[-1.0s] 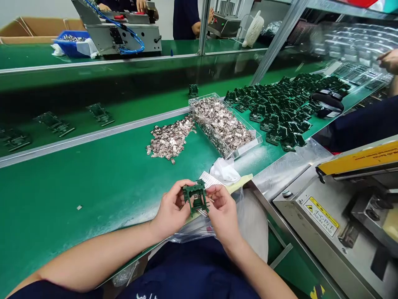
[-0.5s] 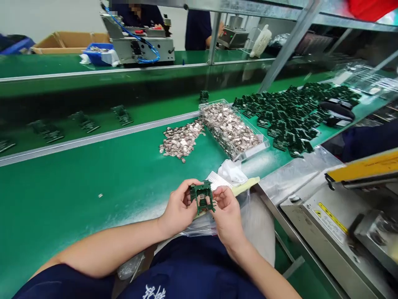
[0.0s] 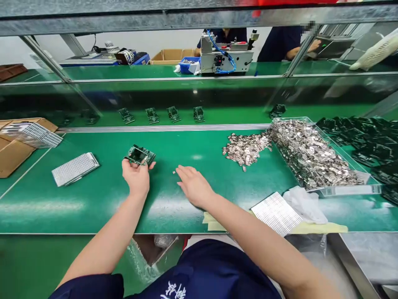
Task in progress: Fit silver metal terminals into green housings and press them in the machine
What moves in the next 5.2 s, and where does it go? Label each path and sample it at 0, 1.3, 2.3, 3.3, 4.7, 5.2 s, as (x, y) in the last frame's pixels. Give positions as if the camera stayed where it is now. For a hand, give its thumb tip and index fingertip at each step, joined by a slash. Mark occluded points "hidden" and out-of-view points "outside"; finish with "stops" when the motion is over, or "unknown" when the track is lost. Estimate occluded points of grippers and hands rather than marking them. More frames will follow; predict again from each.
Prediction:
green plastic housing: (140, 156) (197, 171) (337, 249) hidden hidden hidden
green plastic housing: hidden hidden hidden hidden outside (354, 130)
left hand: (152, 157)/(138, 158) (204, 175)/(193, 167) (318, 250)/(324, 234) unknown
right hand: (179, 183)/(176, 173) (225, 211)/(223, 216) (337, 251)/(333, 256) unknown

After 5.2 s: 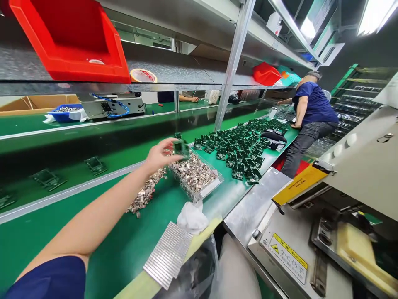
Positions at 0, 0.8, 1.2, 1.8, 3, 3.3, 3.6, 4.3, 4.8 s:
green plastic housing: (181, 149) (161, 141) stops
green plastic housing: (95, 165) (95, 165) (95, 184) (77, 251) (151, 227) (155, 229) (159, 238) (164, 245) (162, 249)
left hand: (180, 160)/(178, 145) (113, 161)/(90, 151) (98, 186)/(87, 178) (79, 254)/(63, 229) (153, 233)/(142, 225) (154, 237)/(145, 221) (157, 248)/(151, 224) (155, 247)/(157, 229) (154, 245)/(155, 231)

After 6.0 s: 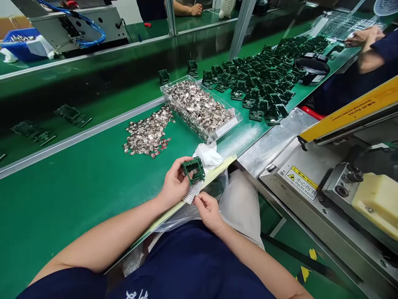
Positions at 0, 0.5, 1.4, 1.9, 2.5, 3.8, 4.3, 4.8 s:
green plastic housing: hidden hidden hidden outside outside (271, 184) (136, 66) (141, 87)
green plastic housing: (193, 170) (193, 170) (195, 171) (202, 175) outside hidden hidden hidden
left hand: (196, 171)/(193, 160) (195, 170)/(192, 160) (190, 175)/(191, 161) (201, 178)/(202, 163) outside (273, 191)/(282, 181) (141, 75)/(123, 59) (122, 91)/(100, 76)
right hand: (195, 198)/(193, 206) (209, 195)/(207, 199) (197, 171)/(196, 178) (211, 180)/(219, 164) unknown

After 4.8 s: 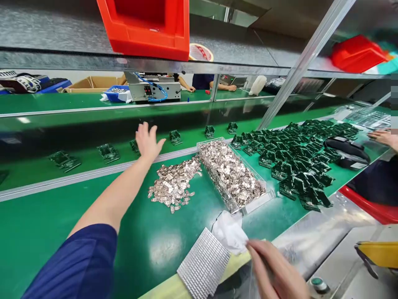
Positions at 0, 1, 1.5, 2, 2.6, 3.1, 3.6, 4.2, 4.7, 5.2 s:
green plastic housing: (135, 146) (125, 234) (199, 267) (199, 272) (208, 295) (217, 252) (223, 258) (225, 262) (227, 266) outside
small silver metal terminal: hidden (193, 239) (205, 270) hidden hidden hidden hidden hidden hidden hidden
left hand: (165, 140)/(155, 127) (137, 243)/(128, 212) (205, 282)/(198, 248) (198, 272)/(198, 251) (206, 293)/(207, 270) (218, 254)/(216, 235) (225, 262)/(221, 240) (221, 261)/(221, 241) (220, 272)/(226, 252) outside
right hand: (251, 253)/(245, 244) (195, 237)/(195, 236) (206, 271)/(204, 273) (207, 272)/(208, 265) (212, 290)/(217, 298) outside (210, 298)/outside (246, 290)/(236, 286) (226, 266)/(226, 273) outside

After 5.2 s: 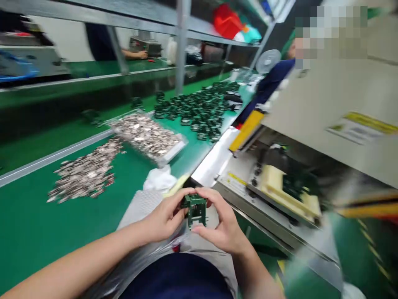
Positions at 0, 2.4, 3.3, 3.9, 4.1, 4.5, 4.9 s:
green plastic housing: (292, 183) (72, 119) (87, 119) stops
green plastic housing: outside outside outside (25, 191) (63, 190) (91, 199) (111, 206)
small silver metal terminal: hidden hidden hidden hidden hidden (134, 217) (135, 207)
left hand: (189, 214)/(200, 192) (82, 119)/(60, 118) unknown
right hand: (195, 233)/(201, 194) (156, 177)/(150, 173) (85, 256)/(88, 253) (85, 295)/(95, 292) outside (137, 219)/(134, 222) (138, 205)/(137, 207)

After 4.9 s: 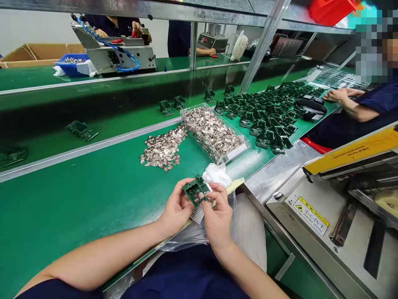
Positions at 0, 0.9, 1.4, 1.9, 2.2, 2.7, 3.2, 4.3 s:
green plastic housing: (197, 191) (199, 198) (206, 197) (209, 187) (210, 186) (209, 187) (211, 190) outside
left hand: (199, 201)/(194, 183) (198, 202)/(198, 188) (205, 201)/(206, 188) (209, 190)/(206, 178) (210, 190)/(208, 177) (209, 191)/(208, 178) (207, 195)/(211, 182) outside
right hand: (204, 196)/(202, 197) (203, 199)/(206, 200) (223, 208)/(222, 207) (203, 217)/(200, 226) (204, 219)/(200, 229) (222, 209)/(218, 211) (213, 191)/(210, 196) outside

